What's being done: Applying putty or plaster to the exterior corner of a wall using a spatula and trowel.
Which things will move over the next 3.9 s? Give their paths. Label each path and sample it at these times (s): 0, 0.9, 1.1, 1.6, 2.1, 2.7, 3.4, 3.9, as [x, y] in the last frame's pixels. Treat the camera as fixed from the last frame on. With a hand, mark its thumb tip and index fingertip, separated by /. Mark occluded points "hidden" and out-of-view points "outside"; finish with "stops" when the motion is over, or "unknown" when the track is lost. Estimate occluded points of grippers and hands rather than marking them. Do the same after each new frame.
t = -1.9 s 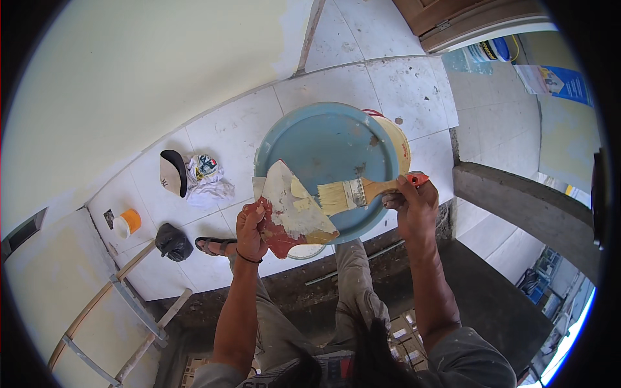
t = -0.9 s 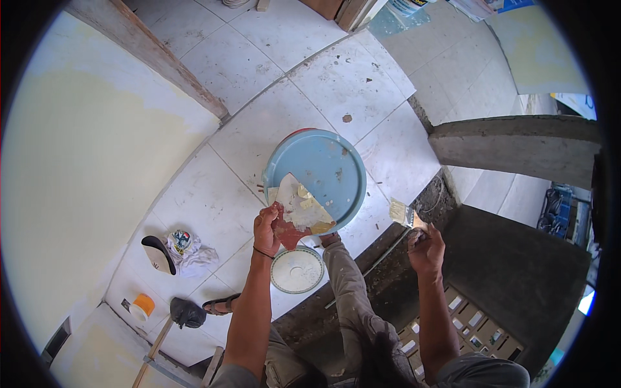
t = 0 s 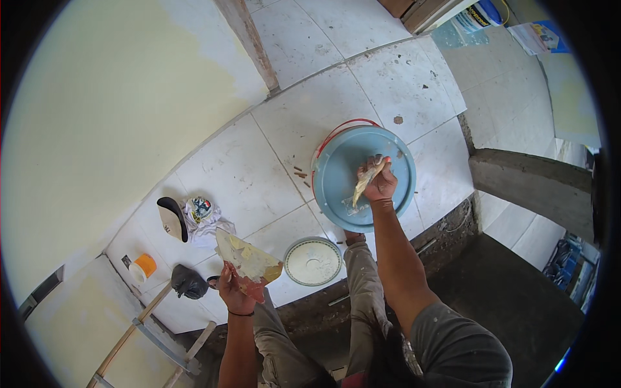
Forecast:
red-handled wide scraper: [247, 265] [335, 201] [346, 203] [296, 214] [211, 254] [267, 233] [319, 201] [270, 242]
rectangular metal putty blade with green label: hidden [303, 191] [291, 193] [263, 198] hidden hidden [286, 189] hidden
round blue bucket lid: [364, 178] [365, 180] [373, 182] [342, 190] [259, 212] [316, 196] [364, 182] [359, 182]
paintbrush with wooden, orange-tipped handle: [369, 178] [418, 179] [425, 185] [427, 205] [376, 176] [366, 154] hidden hidden
left hand: [225, 269]/[229, 253] [309, 205]/[314, 200] [317, 206]/[322, 204] [266, 217]/[273, 208] [195, 259]/[200, 242] [243, 231]/[251, 218] [293, 205]/[297, 199] [242, 247]/[250, 236]
right hand: [391, 161]/[381, 157] [437, 187]/[429, 181] [441, 191]/[431, 186] [443, 199]/[434, 194] [377, 169]/[379, 170] [407, 185]/[402, 183] [398, 208]/[403, 208] [396, 206]/[404, 202]

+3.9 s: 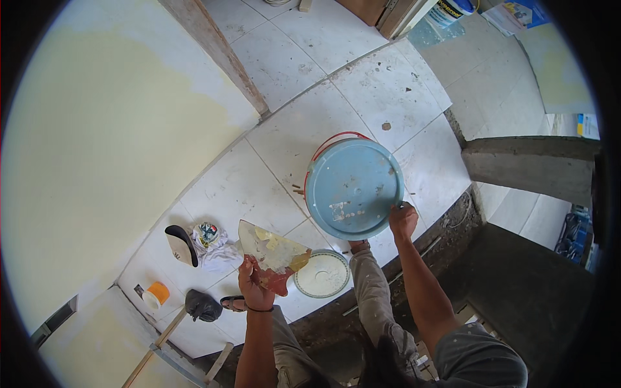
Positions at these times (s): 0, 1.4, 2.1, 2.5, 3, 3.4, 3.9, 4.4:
red-handled wide scraper: [272, 256] outside hidden hidden hidden hidden hidden hidden
left hand: [247, 263]/[253, 252] outside unknown
right hand: [391, 208]/[399, 204] outside unknown

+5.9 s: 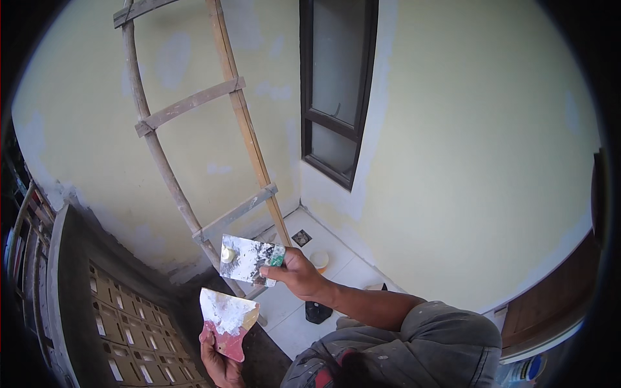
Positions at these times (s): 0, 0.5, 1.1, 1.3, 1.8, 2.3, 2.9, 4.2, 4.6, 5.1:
red-handled wide scraper: [228, 320] [239, 330] [198, 332] [205, 336] [227, 354] [188, 374] hidden hidden hidden hidden
rectangular metal putty blade with green label: [252, 260] [254, 288] [265, 272] [235, 318] [237, 302] [245, 230] [175, 156] [106, 108] [105, 119] [97, 105]
left hand: [206, 333]/[208, 321] [217, 341]/[216, 325] [195, 357]/[187, 341] [216, 358]/[201, 346] [238, 370]/[229, 358] outside/[188, 381] unknown
right hand: [261, 270]/[249, 260] [280, 293]/[253, 291] [271, 275]/[266, 272] [241, 308]/[234, 307] [245, 290]/[235, 292] [259, 222]/[247, 220] [182, 147]/[177, 149] [112, 98]/[108, 104] [110, 110]/[106, 117] [101, 99]/[96, 105]

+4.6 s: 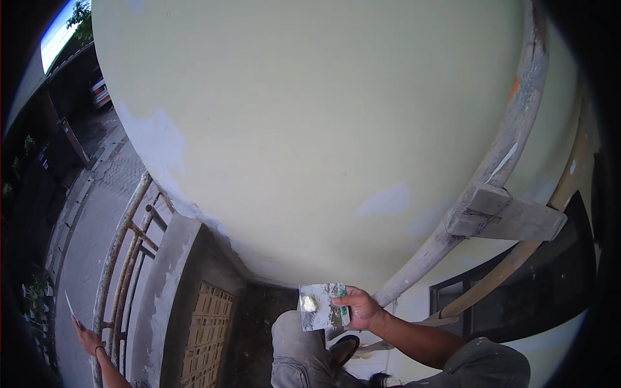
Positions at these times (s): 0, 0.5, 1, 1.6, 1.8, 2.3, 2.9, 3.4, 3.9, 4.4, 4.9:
red-handled wide scraper: [72, 309] [60, 313] [542, 111] [562, 117] [546, 130] [540, 147] [536, 133] hidden hidden hidden hidden
rectangular metal putty blade with green label: [323, 306] [324, 302] [332, 299] [352, 297] [373, 322] [403, 286] [435, 262] [203, 183] hidden hidden hidden
left hand: [78, 321]/[71, 314] [77, 311]/[70, 300] [530, 100]/[524, 111] [563, 130]/[552, 130] [552, 144]/[540, 155] [536, 141]/[505, 124] [534, 118]/[500, 107] unknown
right hand: [336, 300]/[323, 292] [334, 297]/[319, 283] [338, 294]/[328, 288] [364, 271]/[358, 264] [369, 266]/[360, 251] [436, 286]/[423, 279] [461, 271]/[462, 252] [233, 170]/[228, 174] unknown

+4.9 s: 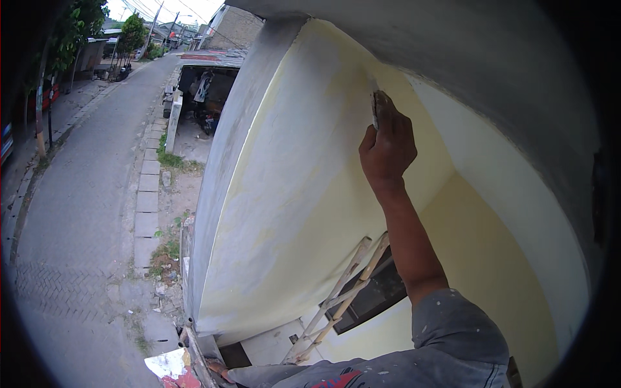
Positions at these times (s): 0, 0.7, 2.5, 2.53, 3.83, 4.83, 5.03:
red-handled wide scraper: [175, 369] [156, 354] [173, 374] [173, 374] outside outside outside
rectangular metal putty blade with green label: [375, 101] [368, 96] [277, 223] [273, 230] [296, 204] [244, 282] [244, 293]
left hand: [172, 383]/[174, 375] [150, 367]/[151, 358] [165, 385]/[165, 377] [166, 385]/[166, 377] outside outside outside
right hand: [378, 121]/[381, 95] [378, 114]/[372, 88] [289, 233]/[281, 210] [283, 241]/[275, 219] [298, 228]/[292, 207] [251, 293]/[242, 276] [249, 305]/[243, 294]

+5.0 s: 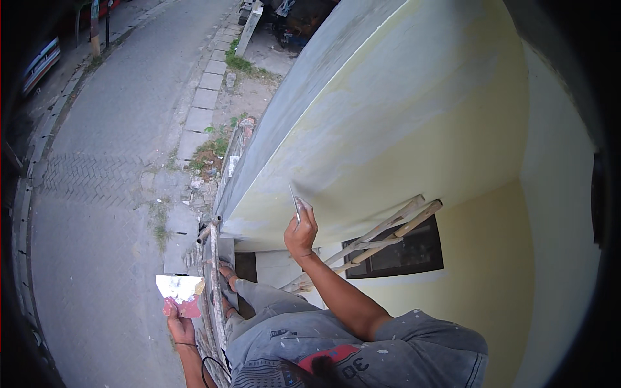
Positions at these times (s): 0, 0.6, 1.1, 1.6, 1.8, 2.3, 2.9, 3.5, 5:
red-handled wide scraper: [180, 294] [258, 280] [247, 287] [234, 267] [238, 270] [207, 281] [200, 284] [195, 286] [190, 291]
rectangular metal putty blade with green label: [295, 202] [279, 276] [303, 235] [278, 263] [307, 223] [319, 144] [322, 145] [267, 202] [263, 200]
left hand: [170, 303]/[172, 295] [228, 278]/[236, 264] [220, 292]/[225, 273] [226, 289]/[235, 273] [227, 289]/[237, 276] [201, 295]/[204, 281] unknown
right hand: [295, 216]/[294, 202] [295, 280]/[283, 271] [315, 246]/[306, 234] [294, 255]/[282, 250] [327, 225]/[318, 212] [319, 159]/[325, 133] [326, 165]/[320, 135] [266, 215]/[267, 196] [263, 212]/[260, 193]

